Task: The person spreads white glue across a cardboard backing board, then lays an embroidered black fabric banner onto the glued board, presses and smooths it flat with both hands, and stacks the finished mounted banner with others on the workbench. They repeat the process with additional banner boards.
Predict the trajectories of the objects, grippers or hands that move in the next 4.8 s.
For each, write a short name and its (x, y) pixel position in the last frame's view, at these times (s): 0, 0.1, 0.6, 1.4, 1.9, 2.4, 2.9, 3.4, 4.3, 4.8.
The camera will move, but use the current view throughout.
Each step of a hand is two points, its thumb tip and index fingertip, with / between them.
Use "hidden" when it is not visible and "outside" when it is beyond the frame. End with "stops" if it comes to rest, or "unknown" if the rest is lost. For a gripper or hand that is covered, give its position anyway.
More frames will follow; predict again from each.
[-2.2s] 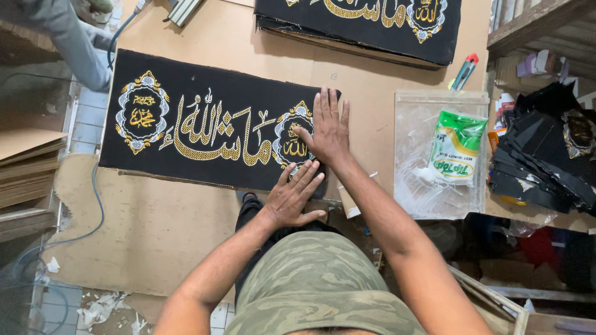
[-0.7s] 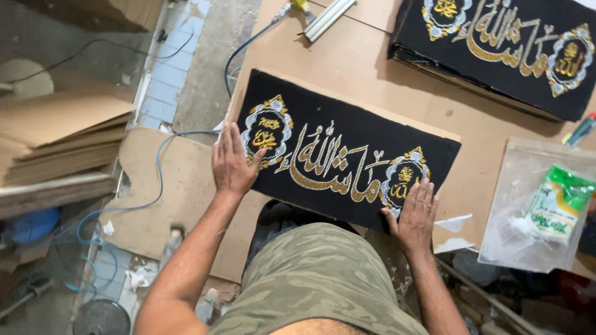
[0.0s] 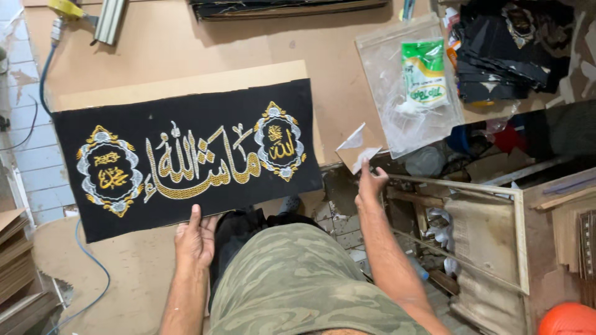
black embroidered calligraphy banner: (186, 158) (185, 158) (202, 40) outside outside stops
small square glue spreader card: (359, 148) (360, 147) (384, 150) (443, 158) (434, 112) (417, 114) (343, 167) (162, 231) (55, 236) (111, 209)
tan rectangular backing board: (182, 82) (182, 82) (182, 82) (182, 82) (182, 82) (182, 82) (219, 138) (233, 137) (233, 140) (234, 134)
left hand: (196, 208)/(195, 200) (197, 206)/(193, 196) (248, 102)/(242, 95) outside/(301, 4) (249, 91)/(248, 94) (161, 135)/(160, 136) (124, 120)/(118, 91) (133, 126)/(126, 102) (133, 123)/(120, 99) (132, 112)/(117, 86)
right hand: (365, 154)/(379, 161) (363, 153)/(373, 160) (381, 166)/(377, 155) (428, 181)/(432, 171) (416, 138)/(422, 123) (404, 135)/(411, 122) (352, 183)/(347, 177) (203, 240)/(186, 228) (109, 244)/(108, 234) (151, 212)/(147, 204)

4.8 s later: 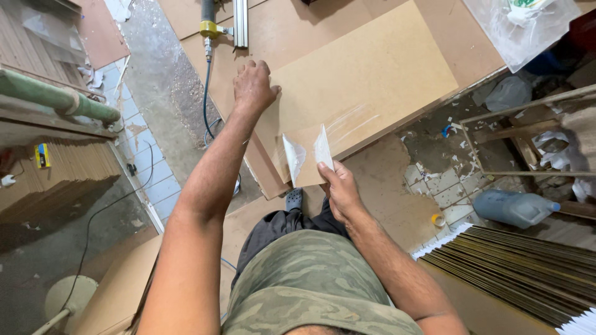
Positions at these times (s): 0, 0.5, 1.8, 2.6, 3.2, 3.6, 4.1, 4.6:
small square glue spreader card: (308, 155) (394, 145) (324, 174) (436, 179) (431, 73) (451, 57) (511, 20) (507, 27)
tan rectangular backing board: (357, 88) (350, 60) (344, 75) (365, 115) (324, 95) (313, 105) (306, 111) (312, 107)
left hand: (281, 88)/(267, 68) (294, 113)/(280, 104) (300, 135)/(297, 101) (346, 195)/(351, 151) (299, 182)/(272, 153) (293, 186)/(258, 163) (287, 190)/(250, 171) (293, 185)/(253, 166)
right hand: (322, 164)/(314, 161) (401, 161)/(401, 153) (343, 184)/(339, 185) (441, 196)/(438, 188) (446, 76)/(439, 86) (469, 65)/(457, 66) (516, 38)/(519, 22) (513, 43)/(517, 29)

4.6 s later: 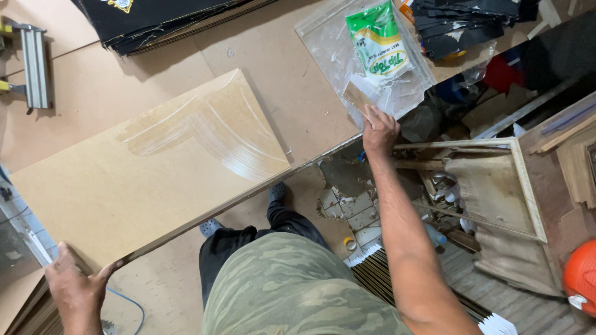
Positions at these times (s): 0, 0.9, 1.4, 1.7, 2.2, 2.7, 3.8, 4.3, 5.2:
small square glue spreader card: (359, 100) (248, 162) (79, 273) (203, 145) (74, 247) (152, 257) (347, 151) (291, 183) (177, 236)
tan rectangular backing board: (156, 169) (171, 164) (171, 166) (164, 170) (163, 169) (160, 169) (126, 114) (156, 128) (175, 146)
left hand: (121, 263)/(60, 250) (68, 228)/(63, 227) (71, 228)/(64, 227) (69, 228)/(63, 229) (67, 227)/(62, 228) (57, 226)/(59, 225) (127, 225)/(124, 224) (179, 224)/(176, 216) (151, 208)/(136, 182)
right hand: (365, 116)/(368, 102) (266, 188)/(268, 177) (105, 284)/(97, 274) (200, 151)/(205, 149) (92, 264)/(86, 255) (160, 274)/(167, 264) (353, 173)/(350, 169) (300, 198)/(297, 193) (200, 253)/(190, 243)

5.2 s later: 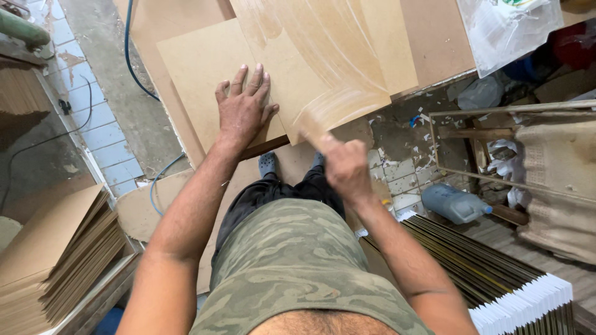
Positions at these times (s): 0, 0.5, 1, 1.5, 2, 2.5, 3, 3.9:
small square glue spreader card: (312, 130) (292, 161) (440, 132) (403, 66) (404, 64) (376, 98) (375, 54) (455, 51)
tan rectangular backing board: (312, 42) (310, 40) (345, 74) (292, 62) (291, 62) (294, 63) (293, 63) (289, 65)
left hand: (273, 106)/(265, 76) (259, 97)/(267, 76) (312, 137)/(285, 90) (225, 155)/(186, 134) (223, 158)/(191, 139) (225, 158)/(194, 139) stops
right hand: (332, 151)/(324, 139) (313, 177)/(309, 169) (445, 148)/(443, 140) (422, 73)/(415, 71) (420, 75)/(417, 70) (401, 111)/(394, 100) (379, 80)/(377, 69) (454, 55)/(453, 53)

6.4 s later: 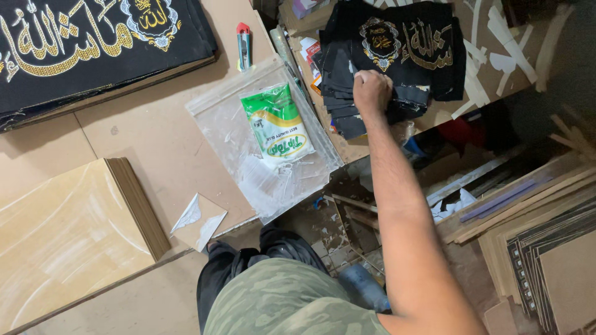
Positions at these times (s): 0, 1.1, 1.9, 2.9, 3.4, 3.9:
black embroidered calligraphy banner: (410, 48) (363, 231) outside outside outside (1, 269)
left hand: (177, 314)/(170, 322) (376, 182)/(375, 178) outside outside outside outside
right hand: (360, 68)/(357, 72) (338, 304)/(350, 295) (274, 311)/(270, 307) (163, 316)/(166, 309) (105, 229)/(115, 223) (100, 161)/(106, 157)

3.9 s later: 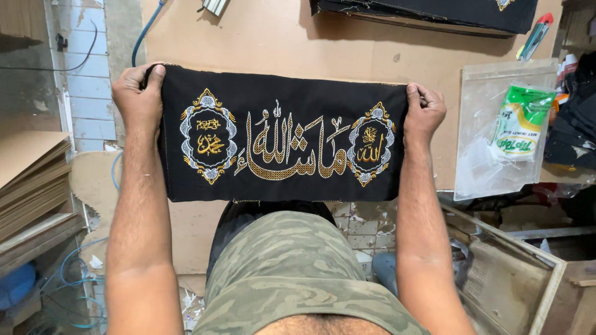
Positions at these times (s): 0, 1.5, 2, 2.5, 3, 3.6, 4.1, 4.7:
left hand: (161, 67)/(158, 62) (162, 106)/(169, 104) (155, 108)/(172, 116) (158, 126)/(160, 146) (164, 122)/(169, 139) (157, 133)/(159, 157) (161, 133)/(171, 150) (156, 76)/(161, 101)
right hand: (410, 84)/(412, 83) (407, 133)/(401, 134) (411, 135)/(399, 137) (408, 141)/(404, 152) (408, 138)/(400, 146) (403, 152)/(400, 166) (402, 151)/(398, 165) (416, 94)/(414, 113)

